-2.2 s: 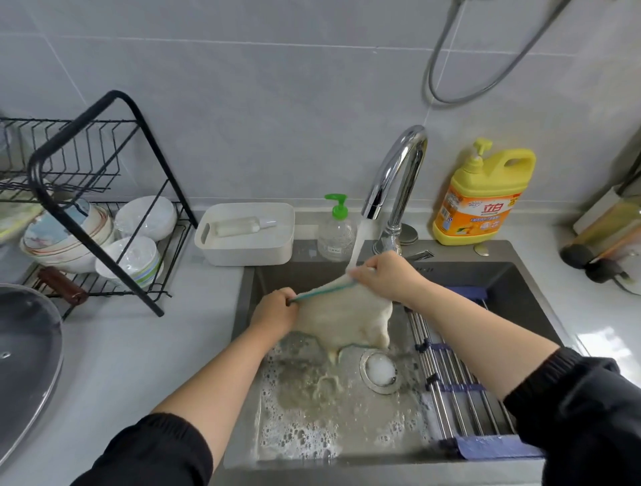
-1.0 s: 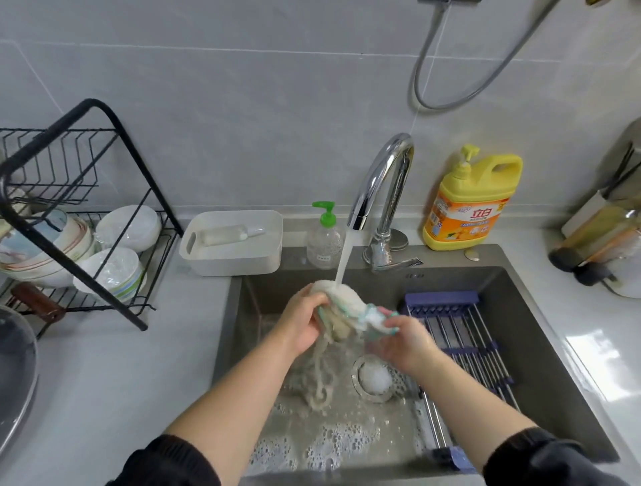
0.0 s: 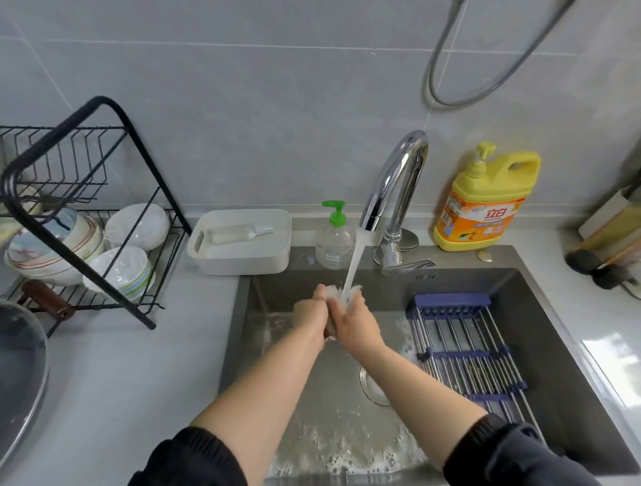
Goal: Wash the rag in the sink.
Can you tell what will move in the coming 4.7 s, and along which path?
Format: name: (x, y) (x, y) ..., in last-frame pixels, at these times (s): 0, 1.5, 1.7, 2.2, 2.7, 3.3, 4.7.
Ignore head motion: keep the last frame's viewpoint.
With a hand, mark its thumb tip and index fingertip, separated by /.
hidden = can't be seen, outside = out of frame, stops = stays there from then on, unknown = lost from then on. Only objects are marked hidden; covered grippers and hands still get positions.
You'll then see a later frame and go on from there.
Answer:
white rag with blue trim: (339, 299) (346, 316) (344, 313) (342, 314) (335, 322) (336, 295) (347, 308)
left hand: (322, 284)/(331, 309) (335, 281)/(344, 301) (329, 288)/(339, 302) (318, 296)/(330, 300) (333, 305)/(347, 314) (353, 329)/(344, 316) (315, 261)/(321, 268)
right hand: (330, 295)/(337, 298) (352, 290)/(348, 303) (357, 289)/(351, 300) (374, 287)/(365, 299) (357, 267)/(349, 282) (345, 256)/(342, 265) (363, 324)/(365, 294)

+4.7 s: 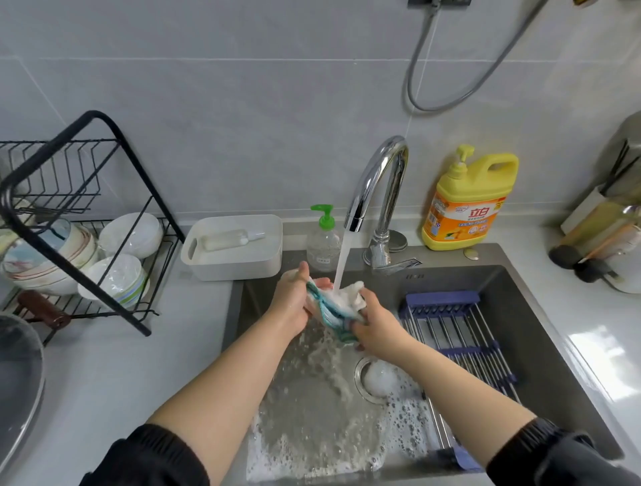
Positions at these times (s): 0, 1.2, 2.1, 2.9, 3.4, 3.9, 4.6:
white rag with blue trim: (338, 308) (345, 315) (324, 292) (338, 308) (356, 329) (354, 357) (329, 355)
left hand: (305, 263)/(311, 270) (314, 307)/(311, 317) (339, 326)/(333, 296) (351, 288)/(342, 280) (351, 276)/(339, 286) (346, 308)/(363, 299) (318, 330)/(322, 324)
right hand: (353, 322)/(355, 294) (350, 249)/(351, 270) (316, 264)/(318, 267) (402, 271)/(410, 249) (419, 264)/(428, 272) (351, 364)/(332, 361) (350, 357)/(340, 351)

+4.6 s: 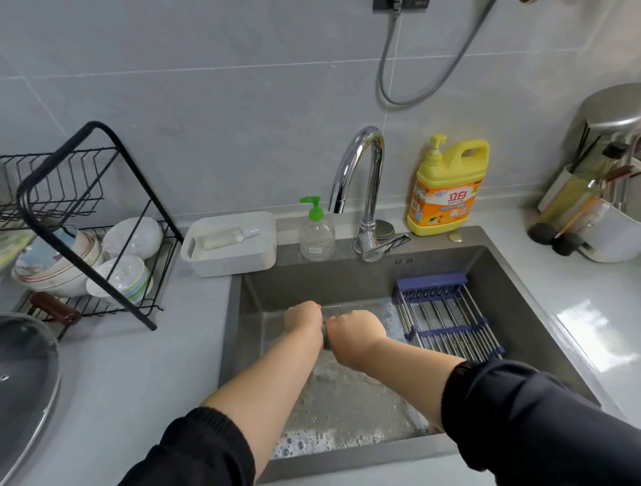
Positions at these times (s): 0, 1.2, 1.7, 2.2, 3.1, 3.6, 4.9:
white rag with blue trim: (324, 334) (327, 341) (320, 336) (322, 318) (326, 324) (319, 313) (327, 324)
left hand: (313, 312)/(317, 308) (341, 287)/(353, 271) (301, 296)/(318, 293) (306, 294)/(308, 294) (338, 265)/(358, 266) (299, 288)/(316, 277) (309, 305)/(319, 302)
right hand: (344, 333)/(335, 329) (309, 372)/(323, 364) (331, 339)/(333, 343) (338, 318)/(341, 320) (300, 346)/(313, 350) (324, 319)/(328, 324) (340, 316)/(340, 314)

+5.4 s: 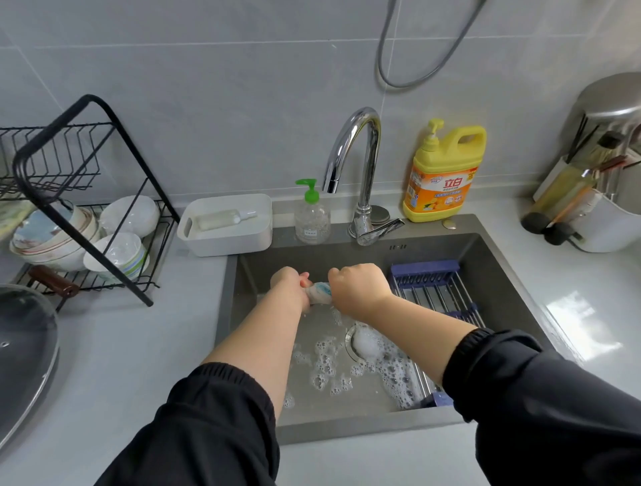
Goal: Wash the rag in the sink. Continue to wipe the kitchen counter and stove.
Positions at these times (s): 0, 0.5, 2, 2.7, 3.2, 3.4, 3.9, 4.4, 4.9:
white rag with blue trim: (319, 294) (326, 301) outside hidden hidden hidden hidden hidden hidden
left hand: (293, 280)/(310, 276) (309, 289)/(316, 286) outside/(627, 438) unknown
right hand: (339, 282)/(340, 278) (336, 292)/(346, 296) outside unknown

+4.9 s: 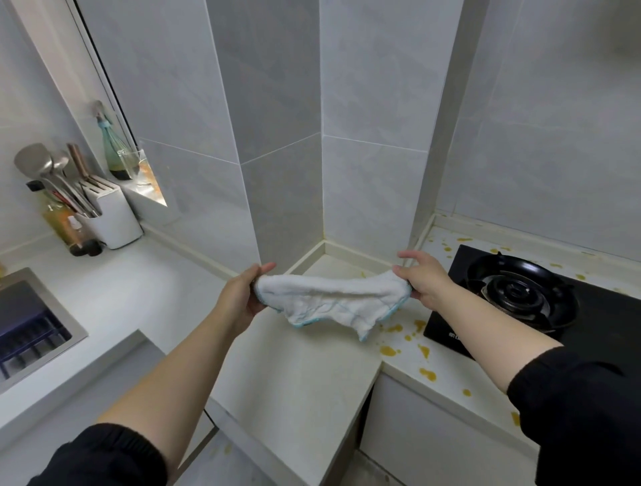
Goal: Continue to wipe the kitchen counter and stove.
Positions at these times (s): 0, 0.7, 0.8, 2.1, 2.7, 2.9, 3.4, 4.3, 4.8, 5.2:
white rag with blue trim: (334, 299) (326, 303) (323, 289) (314, 332) (319, 316) (321, 336) (329, 338) (316, 324) (322, 324) (351, 355)
left hand: (262, 268)/(275, 265) (256, 285)/(255, 292) (261, 279)/(261, 285) (307, 292)/(307, 292) (297, 303)/(293, 304) (305, 319)/(298, 301) (296, 335)/(305, 309) (262, 380)/(262, 357) (261, 380)/(254, 353) (263, 380)/(256, 354)
right hand: (392, 269)/(393, 258) (367, 272)/(391, 275) (362, 260)/(369, 271) (326, 329)/(320, 318) (346, 296)/(341, 303) (330, 320)/(328, 298) (331, 325)/(327, 317) (311, 326)/(315, 307) (320, 329)/(323, 312) (354, 362)/(345, 341)

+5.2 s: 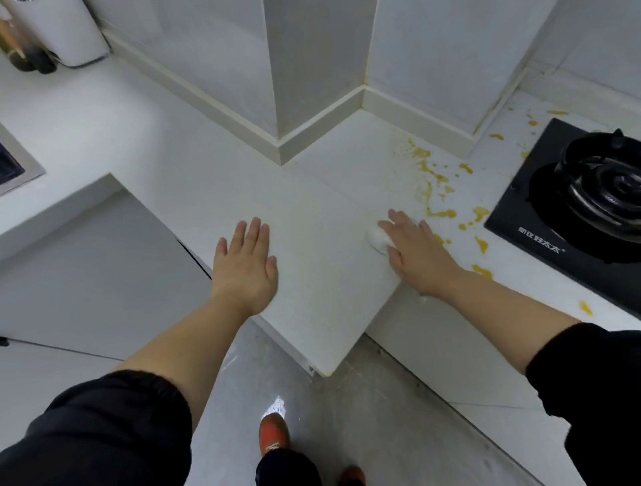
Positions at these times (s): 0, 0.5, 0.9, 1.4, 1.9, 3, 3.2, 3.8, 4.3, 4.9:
white rag with blue trim: (386, 238) (335, 211) (331, 181) (366, 159) (353, 124) (375, 145) (419, 156) (376, 136) (362, 155) (425, 182)
left hand: (270, 252)/(262, 221) (270, 250)/(261, 218) (273, 236)/(261, 207) (326, 176)/(322, 153) (345, 162)/(334, 142) (346, 164)/(335, 143) (344, 167)/(335, 144) (328, 165)/(322, 144) (335, 183)/(319, 163) (386, 208)/(373, 180)
right hand: (388, 246)/(379, 220) (331, 213)/(334, 185) (331, 186)/(331, 166) (372, 160)/(369, 140) (361, 131)/(353, 112) (380, 152)/(362, 141) (427, 160)/(410, 146) (377, 148)/(366, 118) (368, 166)/(349, 143) (440, 179)/(420, 166)

